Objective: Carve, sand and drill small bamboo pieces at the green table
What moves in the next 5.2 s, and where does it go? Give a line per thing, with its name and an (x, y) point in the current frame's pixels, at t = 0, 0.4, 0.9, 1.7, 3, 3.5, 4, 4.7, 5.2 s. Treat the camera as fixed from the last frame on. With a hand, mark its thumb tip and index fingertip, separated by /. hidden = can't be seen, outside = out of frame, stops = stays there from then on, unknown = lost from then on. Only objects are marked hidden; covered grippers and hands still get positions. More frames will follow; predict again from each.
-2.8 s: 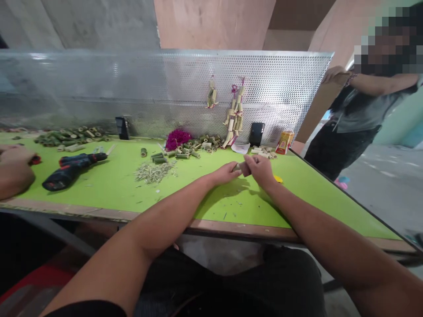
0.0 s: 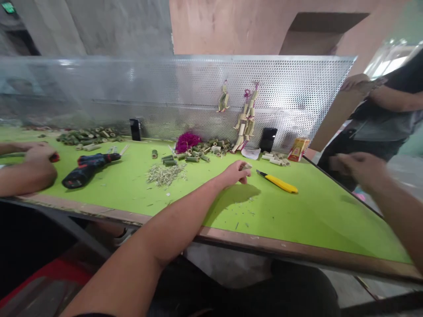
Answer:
brown folded sandpaper: (338, 165) (248, 170) (254, 172) (268, 166) (254, 172) (266, 165) (255, 174) (257, 174) (260, 167)
left hand: (250, 171)/(249, 167) (253, 180)/(251, 179) (253, 180)/(250, 180) (255, 178)/(252, 177) (254, 178)/(253, 174) (254, 175)/(251, 170) (253, 176)/(254, 173) (256, 177)/(255, 173) (253, 172)/(247, 167)
right hand: (338, 146)/(333, 150) (247, 160)/(256, 170) (256, 161)/(264, 171) (267, 157)/(270, 167) (253, 164)/(262, 174) (274, 154)/(271, 164) (254, 165)/(264, 174) (255, 167)/(262, 177) (263, 163)/(262, 166)

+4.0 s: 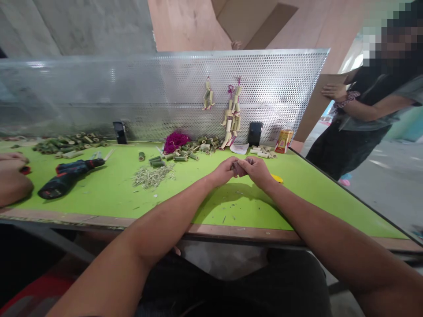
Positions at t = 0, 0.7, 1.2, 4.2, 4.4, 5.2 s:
brown folded sandpaper: (240, 168) (242, 169) (245, 161) (253, 161) (248, 162) (251, 159)
left hand: (239, 171)/(240, 167) (242, 172)/(241, 168) (238, 166)/(233, 162) (244, 169)/(243, 168) stops
right hand: (239, 160)/(249, 168) (240, 162)/(248, 171) (247, 157)/(247, 160) (249, 156)/(255, 161) (241, 159)/(248, 163) (248, 153)/(253, 160)

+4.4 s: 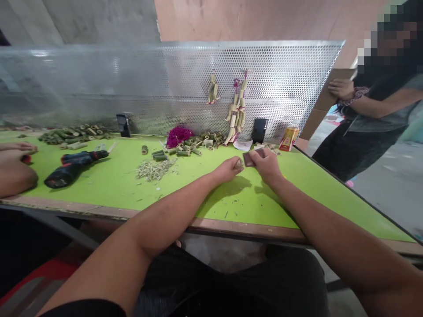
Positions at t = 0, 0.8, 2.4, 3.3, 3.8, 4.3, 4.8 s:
small pale bamboo piece: (239, 163) (239, 162) (240, 158) (235, 163) (237, 164) (236, 154) (240, 161)
left hand: (245, 168)/(243, 167) (246, 167)/(244, 166) (246, 162)/(247, 160) (246, 168)/(241, 167) (247, 170)/(242, 168) (239, 151)/(242, 151) (245, 165)/(244, 161)
right hand: (245, 154)/(251, 159) (252, 149)/(256, 157) (252, 149)/(255, 155) (244, 155)/(250, 160) (245, 154)/(250, 160) unknown

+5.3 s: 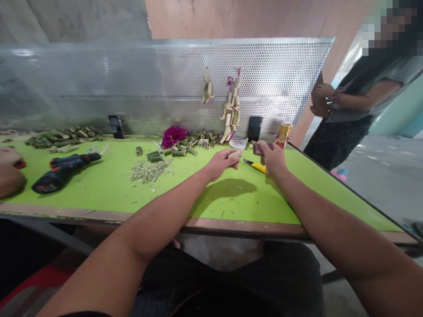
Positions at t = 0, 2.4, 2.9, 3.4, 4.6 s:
brown folded sandpaper: (258, 149) (252, 156) (244, 158) (247, 154) (258, 151)
left hand: (240, 157)/(242, 154) (246, 166)/(244, 163) (247, 166)/(243, 168) (245, 165)/(245, 161) (245, 167)/(244, 165)
right hand: (257, 142)/(259, 149) (247, 151)/(254, 156) (240, 154)/(246, 160) (246, 149)/(249, 155) (260, 142)/(261, 149)

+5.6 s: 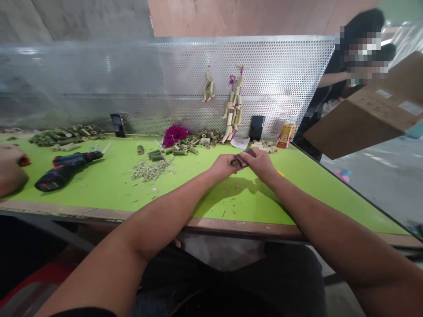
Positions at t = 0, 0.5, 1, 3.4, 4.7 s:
small pale bamboo piece: (234, 162) (234, 163) (240, 156) (239, 156) (239, 162)
brown folded sandpaper: (243, 158) (243, 157) hidden (256, 152) (248, 154)
left hand: (245, 168)/(239, 169) (244, 165)/(242, 165) (243, 162)/(245, 157) (245, 162)/(244, 152) (247, 170)/(245, 159)

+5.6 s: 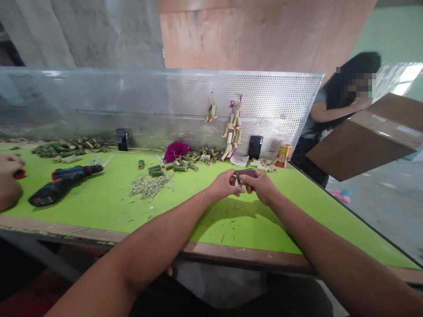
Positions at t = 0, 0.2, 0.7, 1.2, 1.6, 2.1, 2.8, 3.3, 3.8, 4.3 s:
small pale bamboo piece: (239, 180) (237, 181) (235, 178) (237, 181) (237, 182) (238, 182) (236, 180) (237, 179) (236, 176) (239, 172)
brown folded sandpaper: (246, 175) (246, 175) (245, 174) (246, 174) (246, 175) (246, 173) (245, 174) (246, 173) (247, 173) (253, 169)
left hand: (246, 191)/(242, 178) (245, 190)/(241, 177) (243, 186)/(239, 176) (244, 190)/(240, 177) (245, 192)/(239, 180) (244, 191)/(239, 178) (246, 189)/(240, 177) (247, 189)/(239, 177) (247, 187)/(239, 174) (247, 182)/(243, 167)
right hand: (241, 176)/(244, 178) (240, 176)/(244, 177) (240, 177)/(242, 177) (238, 176)/(243, 176) (237, 178)/(242, 178) (237, 176)/(241, 178) (238, 176)/(242, 179) (239, 175)/(243, 181) (241, 173)/(243, 181) (249, 167)/(247, 173)

